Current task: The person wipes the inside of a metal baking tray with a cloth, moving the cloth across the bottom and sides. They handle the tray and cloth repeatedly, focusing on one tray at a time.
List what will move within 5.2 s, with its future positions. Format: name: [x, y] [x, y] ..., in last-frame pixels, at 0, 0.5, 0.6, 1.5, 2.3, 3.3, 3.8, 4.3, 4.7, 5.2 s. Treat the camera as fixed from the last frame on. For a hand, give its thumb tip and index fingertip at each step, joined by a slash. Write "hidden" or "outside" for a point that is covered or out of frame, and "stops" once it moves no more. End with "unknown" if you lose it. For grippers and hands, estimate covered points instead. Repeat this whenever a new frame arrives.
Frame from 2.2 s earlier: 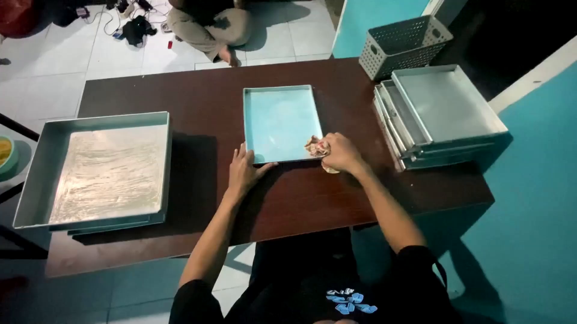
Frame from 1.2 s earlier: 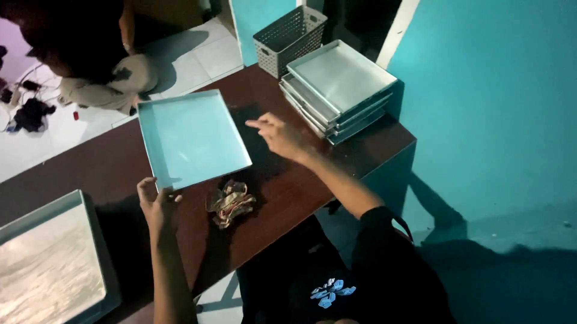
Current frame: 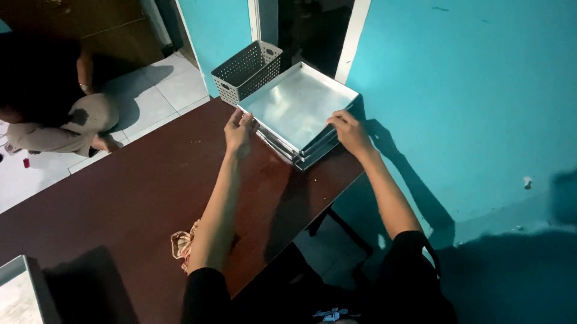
deep metal baking tray: [18, 293] [18, 293] [18, 293] [18, 293] [18, 293] outside outside outside [98, 184] [149, 188]
left hand: [252, 112]/[243, 107] [255, 117]/[246, 110] [256, 116]/[246, 111] [249, 118]/[245, 116] [178, 206]/[172, 195] [144, 298]/[148, 300] [145, 298]/[150, 299] [144, 301]/[145, 301] [147, 297]/[150, 300] [150, 296]/[153, 299]
right hand: [331, 119]/[327, 124] [329, 117]/[325, 121] [328, 117]/[325, 120] [332, 117]/[322, 117] [208, 182]/[200, 181] outside/[46, 318] [37, 315]/[60, 301] [75, 249]/[103, 229] [172, 158]/[178, 154] [205, 161]/[210, 153]

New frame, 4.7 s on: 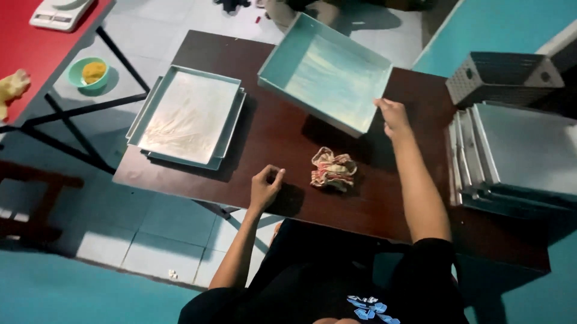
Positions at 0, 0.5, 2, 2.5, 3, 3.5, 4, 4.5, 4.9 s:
red and beige cloth: [333, 169] [333, 169] [331, 172] [325, 175] [370, 140] [323, 154] [315, 150] [333, 142] [308, 154]
deep metal baking tray: [326, 74] [347, 106] [349, 116] [351, 116] [354, 122] [362, 131] [366, 138] stops
left hand: [283, 170]/[281, 173] [285, 171]/[283, 175] [295, 147]/[291, 131] [293, 151]/[295, 142] [299, 159]/[301, 155] [302, 161]/[300, 148] [304, 162]/[294, 144] [308, 165]/[302, 143] [307, 162]/[299, 144]
right hand: [374, 99]/[377, 99] [394, 122]/[400, 119] [323, 186]/[328, 167] [326, 193]/[328, 179] [368, 143]/[367, 128] [319, 159]/[317, 156] [310, 147]/[306, 143] [333, 132]/[327, 126] [310, 156]/[304, 153]

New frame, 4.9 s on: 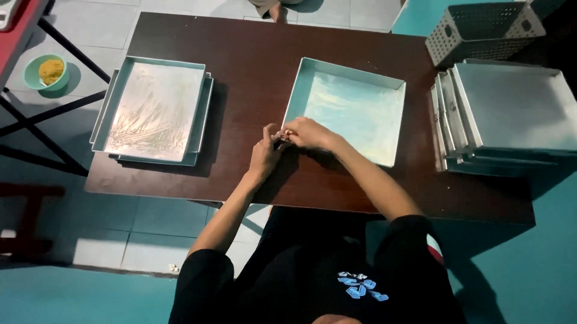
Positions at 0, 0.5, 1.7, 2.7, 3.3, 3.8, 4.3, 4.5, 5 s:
red and beige cloth: [286, 137] [309, 135] [319, 137] [318, 107] [307, 74] [302, 79] [298, 96] [297, 113] [299, 144]
left hand: [287, 145]/[276, 126] [288, 147]/[286, 138] [286, 151]/[287, 142] [290, 156]/[287, 149] [291, 155]/[287, 148] [292, 154]/[288, 149] [291, 157]/[287, 151] [292, 158]/[289, 151] [290, 155]/[291, 144]
right hand: [288, 138]/[282, 135] [306, 131]/[299, 131] [287, 147]/[289, 144] [313, 120]/[316, 101] [308, 85]/[307, 73] [301, 88]/[300, 78] [299, 103]/[300, 102] [298, 119]/[296, 120] [299, 154]/[292, 153]

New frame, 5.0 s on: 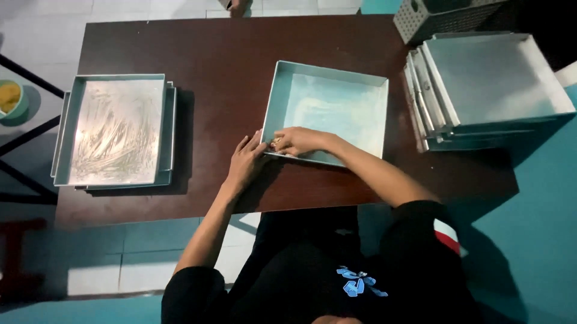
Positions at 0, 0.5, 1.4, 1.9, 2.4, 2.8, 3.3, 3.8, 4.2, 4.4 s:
red and beige cloth: [277, 144] [314, 96] [305, 101] [277, 71] [259, 78] [257, 107] [271, 163] [293, 153] [323, 147] [323, 146]
deep metal baking tray: [326, 113] [299, 114] [301, 117] [299, 118] [297, 114] [299, 113] [303, 115] stops
left hand: [270, 157]/[269, 146] [273, 150]/[259, 128] [269, 178]/[259, 170] [277, 180]/[264, 171] [264, 175]/[256, 168] [265, 174]/[256, 169] [271, 174]/[268, 162] [272, 172]/[265, 163] [273, 172]/[260, 166] [271, 167]/[265, 164]
right hand: [279, 154]/[271, 154] [312, 75]/[311, 73] [300, 136]/[297, 97] [282, 87]/[275, 68] [261, 84]/[261, 77] [263, 114]/[262, 112] [275, 166]/[269, 162] [306, 154]/[291, 151] [329, 153]/[325, 144] [330, 155]/[326, 145]

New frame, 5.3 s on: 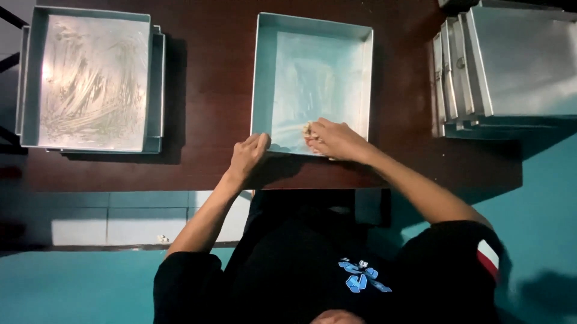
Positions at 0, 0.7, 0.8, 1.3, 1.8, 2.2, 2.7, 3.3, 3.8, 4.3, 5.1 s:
red and beige cloth: [312, 135] [267, 139] [268, 137] [326, 133] [281, 139] [265, 134] [255, 62] [249, 56] [259, 130] [303, 99] [253, 93]
deep metal baking tray: [312, 86] [311, 86] [310, 84] [308, 83] [310, 85] [308, 85] [300, 78] stops
left hand: [270, 143]/[264, 145] [258, 139]/[259, 143] [261, 138]/[261, 143] [269, 142]/[265, 143] [271, 144]/[264, 141] [262, 138]/[261, 140] [275, 152]/[262, 143] [262, 144]/[262, 142] [259, 140]/[259, 140] [265, 141]/[259, 142] [271, 145]/[263, 146]
right hand: [309, 146]/[314, 137] [269, 135]/[261, 138] [273, 138]/[267, 136] [331, 143]/[333, 137] [286, 148]/[284, 142] [266, 141]/[261, 134] [255, 68]/[257, 52] [243, 69]/[245, 51] [267, 140]/[266, 139] [309, 83]/[299, 81] [257, 96]/[261, 88]

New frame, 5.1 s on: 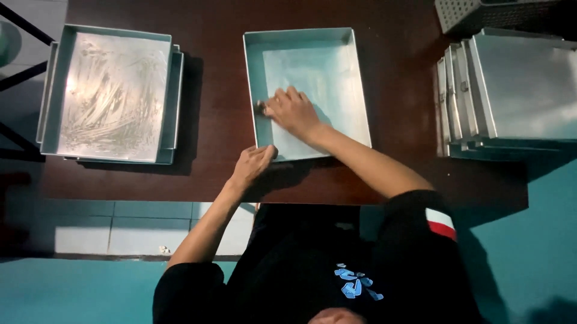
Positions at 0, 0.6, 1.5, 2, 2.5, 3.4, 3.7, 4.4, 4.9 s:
red and beige cloth: [263, 107] [248, 44] [315, 39] [241, 78] [288, 55] [268, 120] [310, 72] [309, 116] [330, 50]
deep metal baking tray: [307, 95] [298, 91] [298, 92] [289, 85] [288, 84] [292, 85] [290, 86] [302, 86] [311, 80]
left hand: [279, 157]/[272, 158] [274, 152]/[267, 156] [273, 151]/[264, 151] [271, 150]/[264, 153] [273, 148]/[265, 154] [273, 147]/[266, 151] [275, 146]/[266, 151] [280, 145]/[274, 147] [282, 137]/[275, 135]
right hand: [267, 111]/[271, 103] [249, 55]/[253, 43] [311, 46]/[316, 39] [241, 89]/[245, 81] [288, 59]/[294, 54] [270, 126]/[257, 116] [308, 69]/[304, 61] [285, 91]/[283, 87] [325, 39]/[344, 19]

